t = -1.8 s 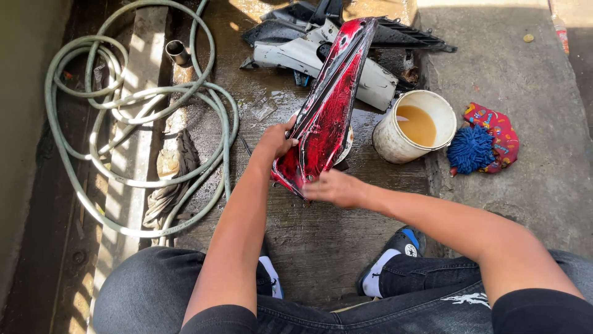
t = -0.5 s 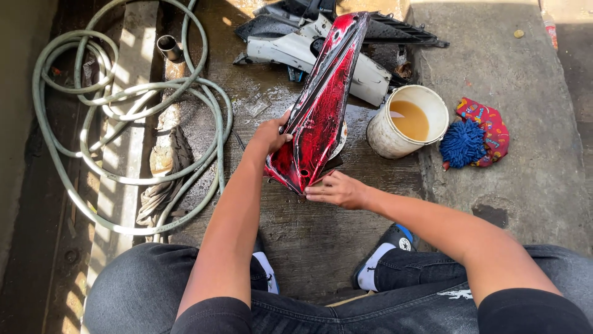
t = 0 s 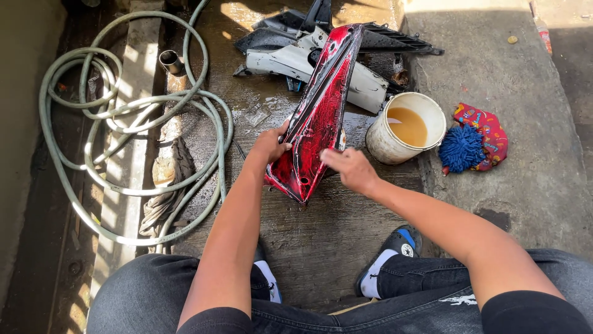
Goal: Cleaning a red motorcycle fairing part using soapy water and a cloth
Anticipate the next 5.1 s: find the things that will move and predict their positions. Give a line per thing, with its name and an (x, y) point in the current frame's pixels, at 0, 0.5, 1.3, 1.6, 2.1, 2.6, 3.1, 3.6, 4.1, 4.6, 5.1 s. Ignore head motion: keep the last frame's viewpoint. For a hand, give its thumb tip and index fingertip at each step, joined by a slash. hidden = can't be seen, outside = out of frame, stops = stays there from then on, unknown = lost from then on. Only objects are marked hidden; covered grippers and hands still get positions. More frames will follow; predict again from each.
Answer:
small red-handled scrub brush: (324, 163) (312, 157) (290, 146) (290, 146) (290, 146) (293, 146) hidden hidden hidden hidden hidden
right hand: (342, 161)/(320, 158) (326, 179)/(305, 184) (312, 149)/(291, 150) (313, 141)/(294, 139) (311, 152)/(291, 152) (314, 149)/(293, 152) (311, 166)/(295, 174) (314, 151)/(294, 158) (312, 163)/(296, 172) (315, 137)/(294, 139) (320, 130)/(300, 124)

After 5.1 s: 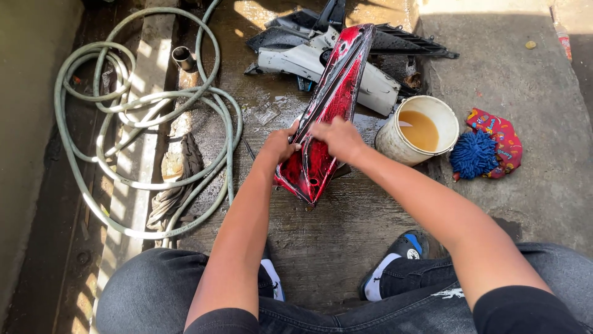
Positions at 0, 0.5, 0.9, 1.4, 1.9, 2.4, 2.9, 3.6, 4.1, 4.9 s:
right hand: (327, 134)/(307, 127) (325, 144)/(302, 144) (326, 144)/(300, 143) (310, 123)/(318, 134) (332, 138)/(308, 133) (322, 139)/(311, 131) (414, 122)/(413, 125) (357, 90)/(349, 99) (315, 150)/(307, 136) (315, 161)/(300, 162)

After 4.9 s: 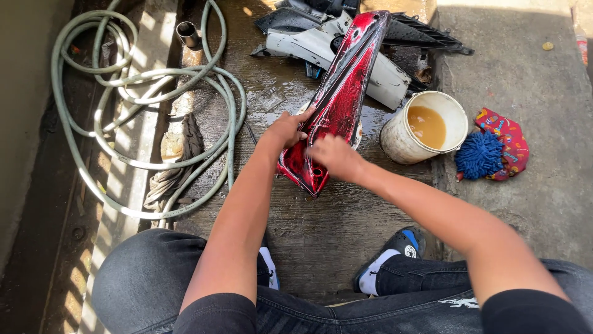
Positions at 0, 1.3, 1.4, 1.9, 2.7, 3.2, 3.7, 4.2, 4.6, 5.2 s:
red motorcycle fairing panel: (338, 105) (335, 109) (336, 110) (334, 111) (333, 109) (328, 106) (326, 121) (329, 100) (318, 119) (316, 133)
small red-handled scrub brush: hidden hidden hidden (348, 155) (377, 151) (386, 189) stops
left hand: (308, 135)/(314, 110) (305, 139)/(311, 114) (306, 139)/(312, 114) (304, 140)/(310, 114) (303, 140)/(309, 114) (297, 137)/(296, 109) (313, 144)/(302, 119) (312, 129)/(300, 111) (286, 117)/(282, 120) (215, 120)/(219, 129)
right hand: (323, 151)/(308, 151) (335, 181)/(316, 178) (348, 155)/(332, 149) (360, 145)/(341, 143) (374, 155)/(371, 147) (372, 158)/(374, 165) (333, 121)/(345, 116) (344, 97)/(341, 66) (322, 119)/(334, 86) (315, 140)/(322, 103)

